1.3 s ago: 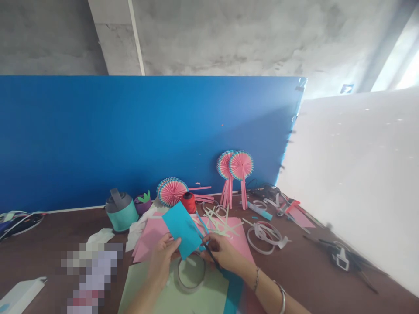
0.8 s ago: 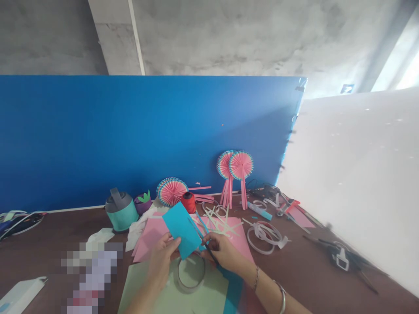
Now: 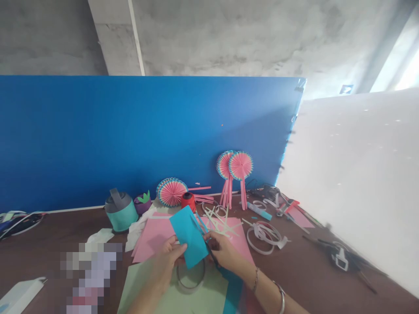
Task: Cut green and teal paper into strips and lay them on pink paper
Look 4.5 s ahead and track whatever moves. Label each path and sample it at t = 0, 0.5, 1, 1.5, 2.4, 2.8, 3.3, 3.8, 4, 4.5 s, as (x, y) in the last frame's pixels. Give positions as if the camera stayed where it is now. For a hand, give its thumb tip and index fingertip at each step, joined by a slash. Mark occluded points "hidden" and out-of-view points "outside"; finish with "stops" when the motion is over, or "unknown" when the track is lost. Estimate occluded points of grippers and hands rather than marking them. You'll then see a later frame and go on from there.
teal paper sheet: (189, 235) (189, 236) (193, 240) (194, 242) (195, 245) (187, 235) (173, 226) stops
left hand: (191, 241)/(191, 238) (191, 241)/(190, 238) (194, 244)/(194, 241) (195, 247)/(196, 242) (196, 249)/(197, 245) (188, 240)/(189, 237) (177, 232)/(175, 231) stops
right hand: (209, 255)/(202, 247) (211, 254)/(203, 246) (207, 252)/(202, 244) (206, 250)/(203, 244) (208, 250)/(204, 242) (202, 244)/(204, 241) (197, 265)/(201, 254) stops

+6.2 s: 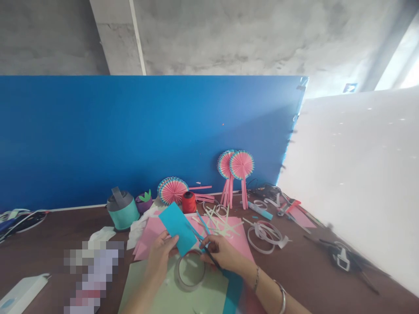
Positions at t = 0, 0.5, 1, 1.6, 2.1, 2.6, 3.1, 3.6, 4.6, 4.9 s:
teal paper sheet: (178, 229) (181, 230) (181, 230) (186, 234) (186, 234) (189, 237) (189, 237) (191, 240) (195, 245) (195, 244)
dark-handled scissors: (208, 250) (208, 250) (207, 249) (208, 247) (208, 247) (208, 245) (208, 246) (209, 244) stops
left hand: (181, 234)/(180, 233) (185, 235)/(185, 234) (184, 235)/(185, 234) (189, 238)/(191, 236) (189, 238)/(191, 236) (193, 241)/(194, 239) (193, 241)/(194, 239) (195, 244)/(196, 242) (199, 250)/(200, 247) (197, 248)/(198, 245)
right hand: (201, 259)/(201, 252) (202, 258)/(201, 250) (201, 258)/(202, 250) (203, 256)/(202, 248) (206, 256)/(202, 247) (210, 255)/(203, 246) (211, 254)/(203, 247) (211, 254)/(203, 245) (210, 252)/(204, 242) (206, 248)/(204, 242)

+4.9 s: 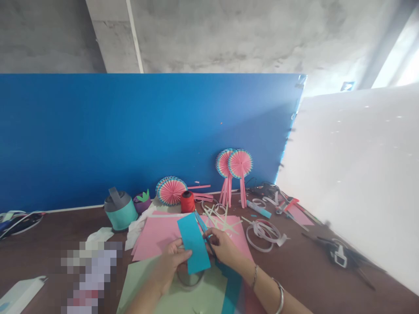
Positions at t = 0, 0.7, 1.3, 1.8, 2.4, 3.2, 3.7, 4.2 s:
teal paper sheet: (194, 243) (172, 226) (173, 227) (173, 227) (173, 227) (177, 230) (176, 230) (180, 231)
dark-handled scissors: (208, 241) (206, 252) stops
left hand: (196, 248)/(197, 244) (178, 230)/(175, 230) (179, 232)/(176, 232) (179, 231)/(176, 231) (178, 232)/(176, 231) (182, 235)/(182, 234) (182, 235)/(183, 234) (184, 236)/(187, 232)
right hand: (205, 247)/(203, 241) (198, 262)/(200, 255) (199, 261)/(199, 254) (198, 262)/(200, 255) (201, 260)/(200, 254) (199, 260)/(199, 252) stops

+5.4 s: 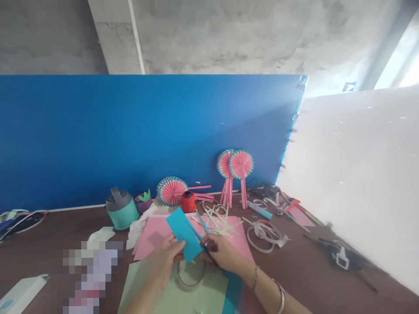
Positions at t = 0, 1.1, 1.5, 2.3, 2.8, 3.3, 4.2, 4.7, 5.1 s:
teal paper sheet: (184, 234) (188, 239) (188, 239) (193, 245) (194, 246) (176, 229) stops
left hand: (188, 238)/(190, 235) (193, 242)/(194, 240) (194, 243)/(195, 241) (198, 249)/(200, 246) (200, 251)/(201, 247) (181, 233)/(181, 232) (179, 231)/(176, 231) stops
right hand: (201, 257)/(201, 250) (209, 255)/(201, 247) (211, 256)/(201, 247) (208, 253)/(202, 245) (210, 253)/(202, 244) (200, 253)/(201, 246) (198, 264)/(199, 256) stops

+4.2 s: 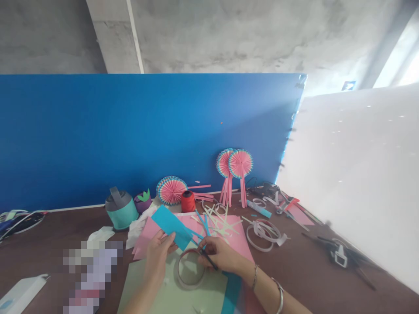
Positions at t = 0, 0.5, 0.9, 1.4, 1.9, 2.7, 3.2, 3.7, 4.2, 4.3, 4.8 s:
teal paper sheet: (172, 227) (173, 227) (173, 227) (173, 227) (173, 228) (177, 230) (178, 230) (180, 232) (183, 235) stops
left hand: (178, 230)/(176, 230) (179, 231)/(176, 230) (179, 231)/(176, 231) (178, 231)/(176, 231) (178, 231)/(176, 230) (183, 234)/(185, 229) (183, 234)/(185, 229) (186, 236)/(187, 232) (188, 237)/(190, 234) (190, 238)/(191, 235) (191, 239)/(192, 236)

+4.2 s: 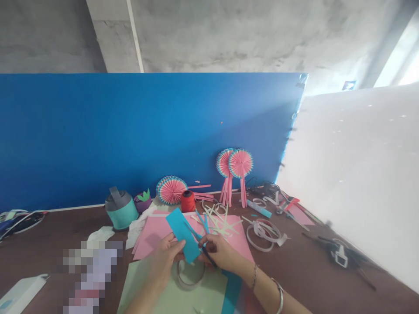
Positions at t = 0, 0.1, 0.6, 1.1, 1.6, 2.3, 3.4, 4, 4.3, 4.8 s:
teal paper sheet: (183, 235) (184, 235) (185, 236) (186, 237) (188, 240) (192, 244) (169, 227) stops
thin teal paper strip: hidden hidden hidden hidden (198, 232) (198, 230) (178, 259) stops
left hand: (188, 237)/(190, 234) (190, 238)/(191, 235) (191, 239)/(192, 236) (193, 241)/(194, 239) (195, 243)/(196, 242) (197, 247)/(199, 243) (176, 229)/(173, 229) stops
right hand: (200, 258)/(199, 251) (200, 258)/(199, 250) (202, 257)/(199, 249) (206, 256)/(199, 249) (208, 256)/(200, 248) (207, 254)/(199, 246) (197, 266)/(198, 256) stops

